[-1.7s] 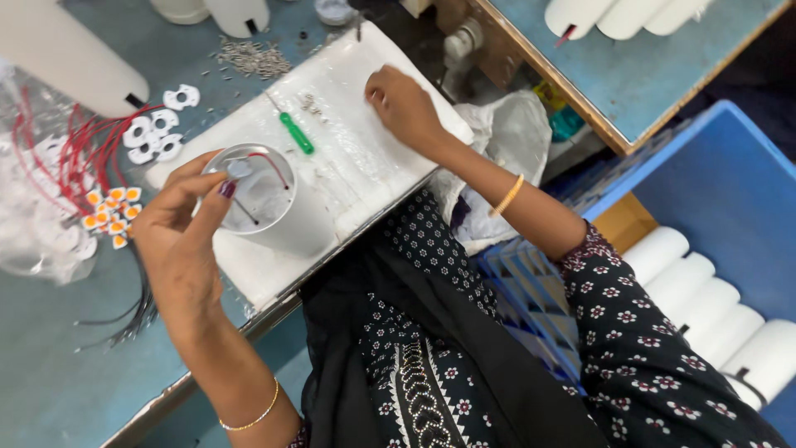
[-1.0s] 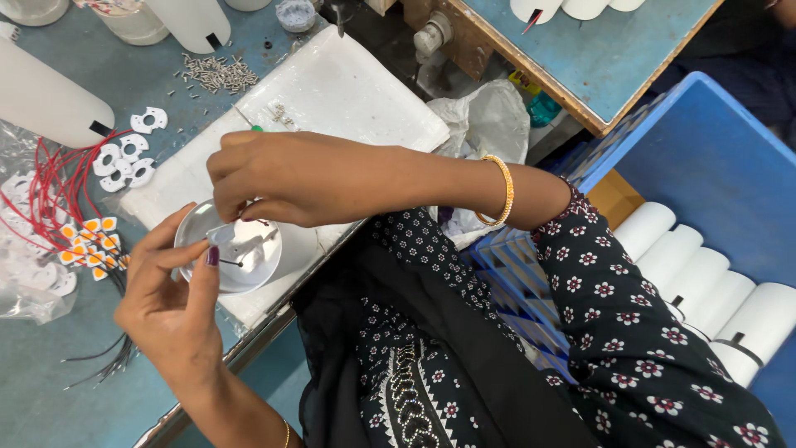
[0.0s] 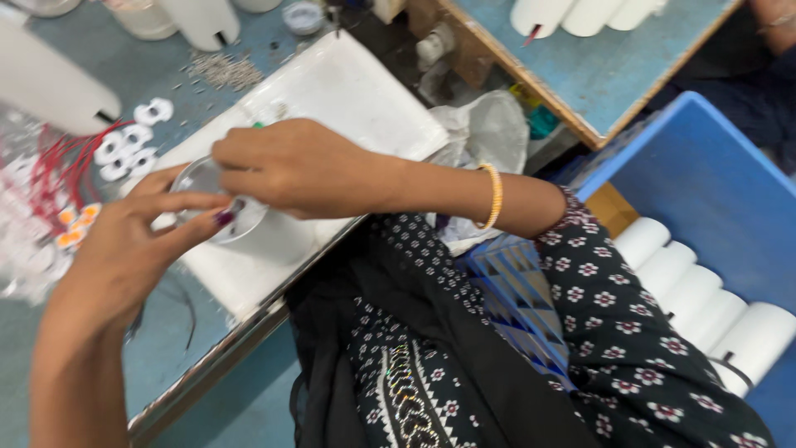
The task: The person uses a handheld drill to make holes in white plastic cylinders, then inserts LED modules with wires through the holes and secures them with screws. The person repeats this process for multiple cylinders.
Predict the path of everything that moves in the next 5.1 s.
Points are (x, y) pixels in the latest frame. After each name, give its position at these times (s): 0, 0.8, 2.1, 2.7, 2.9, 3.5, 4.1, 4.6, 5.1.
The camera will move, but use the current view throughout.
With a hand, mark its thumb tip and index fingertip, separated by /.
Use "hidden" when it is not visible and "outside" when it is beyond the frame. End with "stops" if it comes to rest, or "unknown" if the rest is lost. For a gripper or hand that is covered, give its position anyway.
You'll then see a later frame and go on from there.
white cylindrical lamp housing: (243, 214) (254, 210) (292, 223) (292, 220) (289, 219) (294, 214) (287, 213) (289, 208) (283, 230)
LED module with red and black wires: (234, 205) (248, 198) hidden hidden (276, 228) (285, 227) (277, 227) (278, 233) (279, 238)
left hand: (220, 222)/(226, 205) (254, 209)/(237, 193) (276, 235)/(270, 217) (281, 235)/(275, 210) (261, 227)/(264, 204) (269, 227)/(268, 200) (275, 225)/(251, 197) (276, 232)/(261, 236) (257, 255)/(255, 247)
right hand: (258, 192)/(238, 179) (292, 252)/(234, 150) (331, 239)/(291, 214) (329, 236)/(299, 219) (330, 236)/(295, 225) (337, 226)/(301, 224) (328, 240)/(273, 232) (331, 232)/(288, 219) (335, 249)/(261, 211)

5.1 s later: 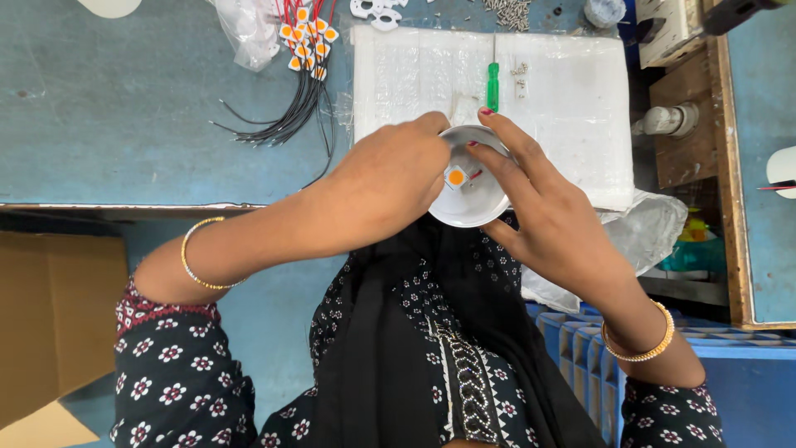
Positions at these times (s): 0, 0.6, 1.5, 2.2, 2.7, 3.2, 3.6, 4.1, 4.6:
white cylindrical lamp housing: (469, 175) (471, 172) (470, 170) (473, 172) (472, 178) (491, 141) (486, 142) (490, 140) (478, 158)
LED module with red and black wires: (456, 178) (456, 172) (458, 173) (460, 175) (462, 176) (478, 153) (480, 149) (484, 147) (479, 161)
white LED holder ring: outside outside outside outside outside outside outside outside (484, 147)
left hand: (432, 176)/(431, 168) (444, 173)/(450, 148) (444, 174)/(456, 152) (447, 166)/(456, 151) (442, 155)/(462, 152) (489, 205)/(461, 96) (473, 198)/(455, 118) (475, 198)/(459, 117) (474, 209)/(460, 123)
right hand: (489, 223)/(477, 150) (484, 218)/(470, 141) (483, 219)/(474, 161) (491, 221)/(464, 179) (514, 218)/(471, 190) (521, 189)/(523, 86) outside outside (487, 148)/(475, 141)

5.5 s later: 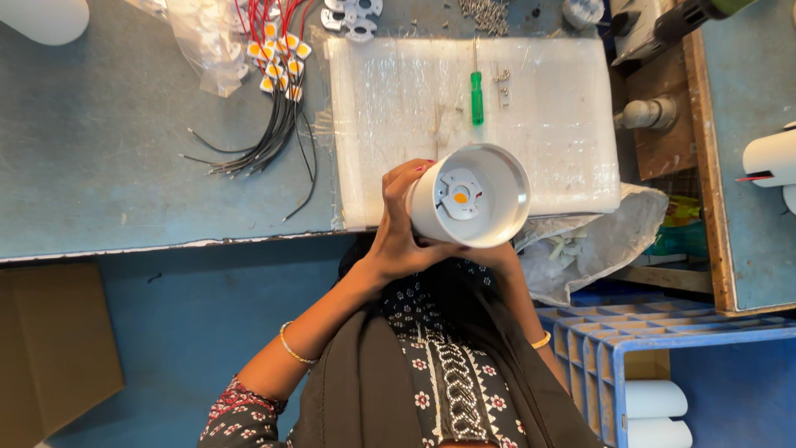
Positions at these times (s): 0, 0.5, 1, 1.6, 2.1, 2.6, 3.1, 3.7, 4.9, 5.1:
white cylindrical lamp housing: (470, 197) (469, 213) (461, 203) (460, 196) (459, 198) (459, 197) (460, 197) (465, 198) (478, 215) (474, 211)
white LED holder ring: (461, 195) (466, 219) (462, 214) (461, 210) (464, 211) (466, 212) (468, 212) (470, 211) hidden hidden
left hand: (469, 249)/(425, 166) (444, 211)/(460, 185) (438, 199)/(458, 175) (437, 196)/(466, 171) (435, 213)/(458, 181) (440, 208)/(460, 179) (447, 206)/(464, 176) (444, 197)/(469, 181) (449, 221)/(474, 183) (449, 217)/(474, 178)
right hand: (435, 247)/(437, 208) (426, 243)/(431, 193) (423, 245)/(426, 194) (423, 246)/(439, 173) (423, 248)/(435, 183) (424, 250)/(432, 189) (426, 251)/(436, 186) (427, 251)/(431, 199) stops

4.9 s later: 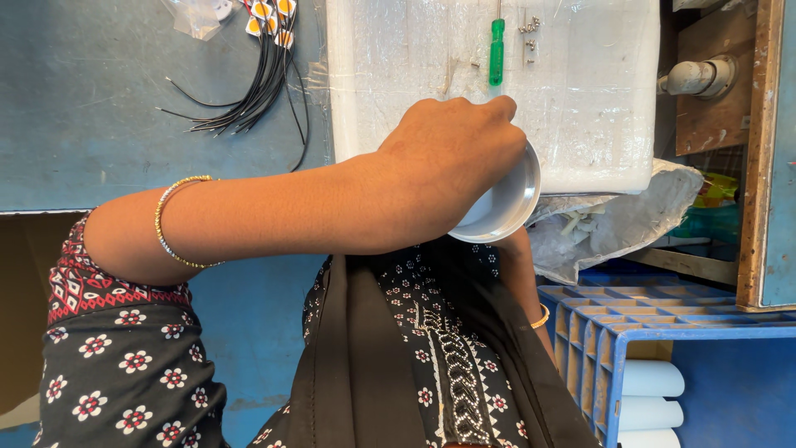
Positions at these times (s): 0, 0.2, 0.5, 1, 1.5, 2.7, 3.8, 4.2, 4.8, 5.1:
white cylindrical lamp housing: (488, 189) (484, 185) (472, 159) (466, 160) (467, 160) (467, 155) (464, 156) (464, 157) (492, 168) (502, 176)
small metal screw: hidden hidden hidden (526, 56) (657, 21) (667, 45) (652, 37) (648, 35) (581, 190) (538, 191)
left hand: (451, 198)/(483, 155) (452, 192)/(484, 148) (453, 147)/(476, 123) (442, 151)/(467, 128) (440, 164)/(466, 130) (441, 158)/(466, 122) (442, 153)/(462, 121) (443, 157)/(464, 122) (468, 155)/(498, 139) (469, 177)/(504, 142)
right hand: (434, 235)/(444, 172) (434, 230)/(443, 166) (446, 216)/(447, 152) (527, 61)/(531, 52) (660, 19)/(658, 4) (665, 54)/(666, 43) unknown

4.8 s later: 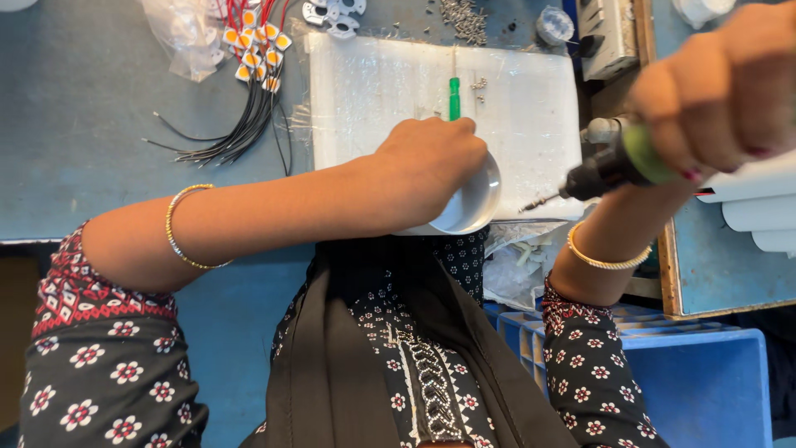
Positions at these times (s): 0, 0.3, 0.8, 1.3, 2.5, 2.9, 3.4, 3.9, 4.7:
white cylindrical lamp housing: (455, 193) (466, 200) (472, 200) (472, 202) (441, 194) (434, 193) (424, 184) (435, 113) (439, 107)
LED module with red and black wires: hidden hidden hidden hidden hidden (429, 192) (424, 184) (435, 117) (437, 108)
white LED holder ring: hidden hidden hidden hidden (445, 199) (432, 195) (424, 183) (435, 114) (438, 104)
green and black electric drill driver: (665, 147) (615, 134) (555, 125) (542, 128) (753, 143) (647, 60) (646, 94) (627, 85) (723, 107)
small metal screw: (526, 208) (493, 206) hidden hidden hidden hidden hidden hidden hidden
left hand: (435, 183)/(459, 169) (437, 200)/(464, 171) (458, 189)/(469, 176) (462, 187)/(469, 174) (425, 185)/(441, 168) (437, 191)/(437, 172) (453, 146)/(458, 139) (423, 89)/(412, 80) (517, 138)/(481, 84)
right hand: outside (765, 116)/(752, 144) (743, 111)/(668, 94) (724, 130)/(639, 104) outside/(699, 72) (660, 42)/(576, 21) (656, 73)/(569, 55) (645, 56)/(558, 42) (700, 81)/(610, 61)

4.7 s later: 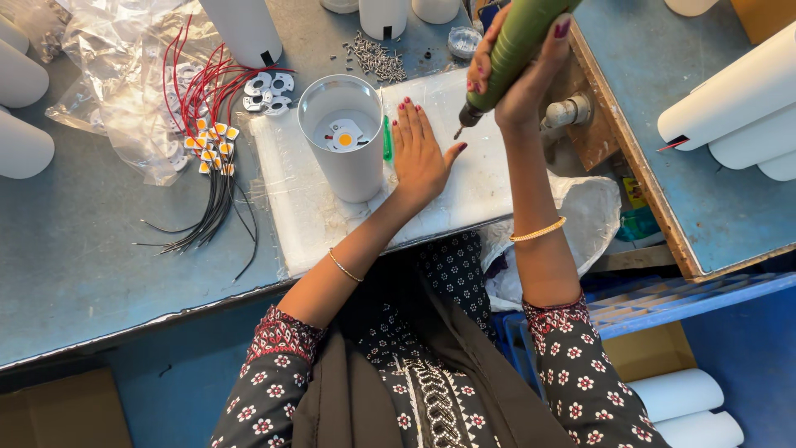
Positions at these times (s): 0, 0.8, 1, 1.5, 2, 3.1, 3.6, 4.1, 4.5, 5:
green and black electric drill driver: (514, 47) (481, 33) (459, 27) (452, 24) (511, 15) (515, 34) (516, 40) (509, 54) (510, 51) (467, 69)
small metal screw: hidden hidden hidden hidden (447, 120) (431, 166) (434, 168) (441, 155) (444, 151) (426, 155)
left hand: (466, 143)/(416, 106) (472, 182)/(442, 137) (472, 181)/(442, 136) (471, 180)/(442, 136) (454, 157)/(434, 122) (444, 171)/(439, 169) (444, 174)/(440, 167) (447, 167)/(440, 148) (367, 162)/(286, 144) (382, 157)/(302, 78)
right hand: (571, 32)/(494, 45) (526, 11)/(467, 20) outside/(448, 5) outside/(443, 2) outside/(496, 1) (622, 18)/(490, 45) (634, 33)/(493, 55) (607, 26)/(490, 45) (611, 19)/(502, 40) (518, 47)/(454, 52)

